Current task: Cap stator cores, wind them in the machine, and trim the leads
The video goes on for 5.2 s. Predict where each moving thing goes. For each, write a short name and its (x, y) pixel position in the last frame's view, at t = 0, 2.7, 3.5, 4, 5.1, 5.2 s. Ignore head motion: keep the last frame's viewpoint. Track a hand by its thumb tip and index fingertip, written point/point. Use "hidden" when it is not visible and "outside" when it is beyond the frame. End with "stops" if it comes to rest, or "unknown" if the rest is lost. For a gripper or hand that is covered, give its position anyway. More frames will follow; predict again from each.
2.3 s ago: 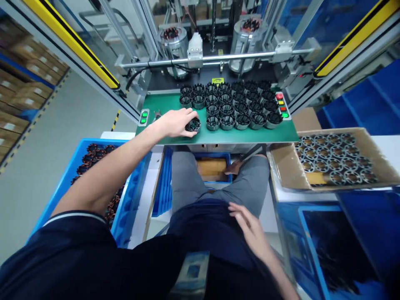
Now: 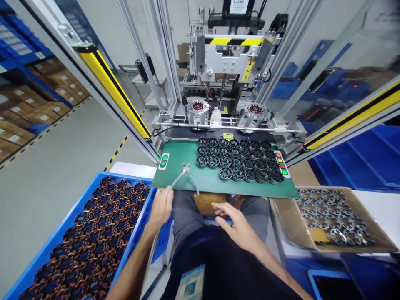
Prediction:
cutting pliers with light blue handles: (185, 175) (218, 97) (235, 127) (248, 149) (251, 156) (251, 156)
copper-wound stator: (254, 109) (254, 109) (254, 109) (254, 109) (260, 104) (270, 88)
right hand: (216, 218)/(211, 206) (220, 73)/(227, 86) unknown

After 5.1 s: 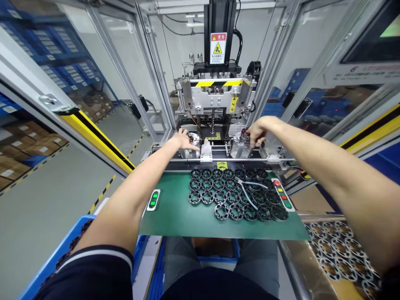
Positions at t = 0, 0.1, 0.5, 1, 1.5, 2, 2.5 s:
black-capped steel stator core: (208, 197) (208, 197) (208, 197) (208, 197) (208, 197) (207, 200) (225, 228)
black-capped steel stator core: (194, 197) (194, 197) (194, 197) (194, 197) (194, 197) (195, 199) (204, 258)
copper-wound stator: (248, 134) (254, 123) (250, 230) (205, 241) (166, 217) stops
copper-wound stator: (193, 138) (192, 137) (188, 136) (180, 161) (172, 189) stops
left hand: (201, 151)/(188, 143) (200, 150)/(189, 140) (194, 142)/(190, 137) unknown
right hand: (234, 130)/(237, 126) (245, 114)/(257, 128) (260, 246)/(260, 245) (208, 254)/(212, 253) (181, 228)/(184, 214) (203, 206)/(206, 199) (218, 224)/(215, 213)

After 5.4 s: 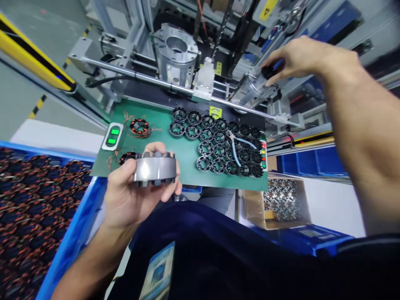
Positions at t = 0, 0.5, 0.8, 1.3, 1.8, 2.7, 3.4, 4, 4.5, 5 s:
black-capped steel stator core: (154, 169) (173, 157) (166, 152) (177, 26) (176, 32) (175, 42) (175, 42) (175, 42) (175, 42) hidden
copper-wound stator: (129, 160) (129, 160) (129, 160) (129, 160) (129, 160) (129, 160) (129, 160) (118, 163) (161, 232) (175, 267)
left hand: (139, 153)/(165, 154) (157, 143)/(175, 131) (151, 138)/(175, 143) (85, 154)/(85, 150) (93, 153)/(97, 153) (91, 154)/(93, 155) (86, 151)/(92, 152) (133, 155)/(118, 149) (175, 225)/(166, 216) unknown

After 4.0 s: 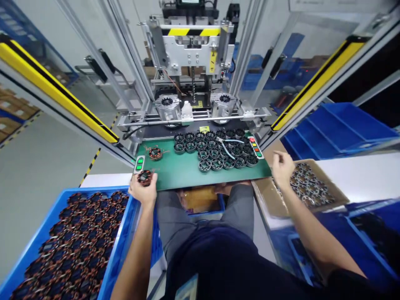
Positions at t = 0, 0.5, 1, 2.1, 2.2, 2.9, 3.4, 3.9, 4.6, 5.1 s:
copper-wound stator: (145, 178) (180, 215) (191, 230) (196, 215) (195, 216) (193, 205) (207, 221) (204, 212) (196, 215) (210, 238)
left hand: (154, 172)/(144, 171) (191, 214)/(183, 207) unknown
right hand: (267, 150)/(272, 147) (257, 157)/(260, 155) (207, 234)/(204, 228) (210, 216)/(206, 209) (212, 223)/(209, 222) (227, 243)/(226, 247) (212, 227)/(213, 216) (215, 227)/(218, 226) (209, 241)/(216, 249) (216, 237)/(223, 233)

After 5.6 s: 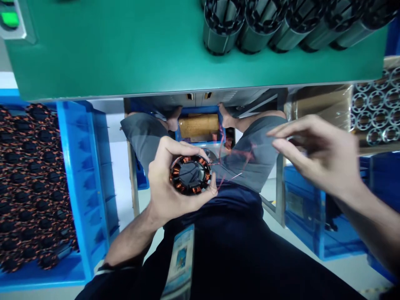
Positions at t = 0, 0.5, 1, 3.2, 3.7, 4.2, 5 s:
copper-wound stator: (190, 175) (196, 176) (210, 180) (242, 201) (170, 165) (229, 197) (165, 48)
left hand: (219, 178)/(202, 154) (230, 192)/(206, 159) (226, 183)/(222, 165) (244, 199)/(258, 193) (181, 171)/(186, 155) (216, 199)/(239, 189) (189, 67)/(158, 29)
right hand: (262, 156)/(271, 146) (237, 167)/(230, 168) (232, 192)/(226, 180) (260, 203)/(264, 196) unknown

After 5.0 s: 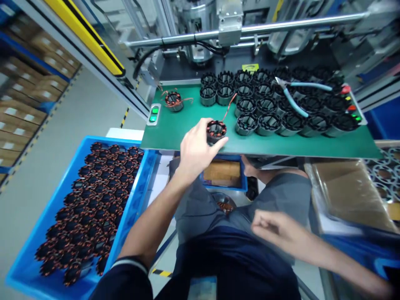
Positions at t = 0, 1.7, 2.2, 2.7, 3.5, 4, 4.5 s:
copper-wound stator: (174, 101) (208, 196) (206, 175) (230, 196) (221, 194) (231, 209) (224, 202)
left hand: (227, 141)/(214, 125) (232, 224)/(219, 178) (214, 177)/(218, 171) unknown
right hand: (252, 225)/(261, 236) (245, 222)/(236, 223) (242, 240)/(237, 240) (248, 215)/(257, 210) (288, 231)/(255, 196) (242, 222)/(248, 211) (243, 230)/(249, 232)

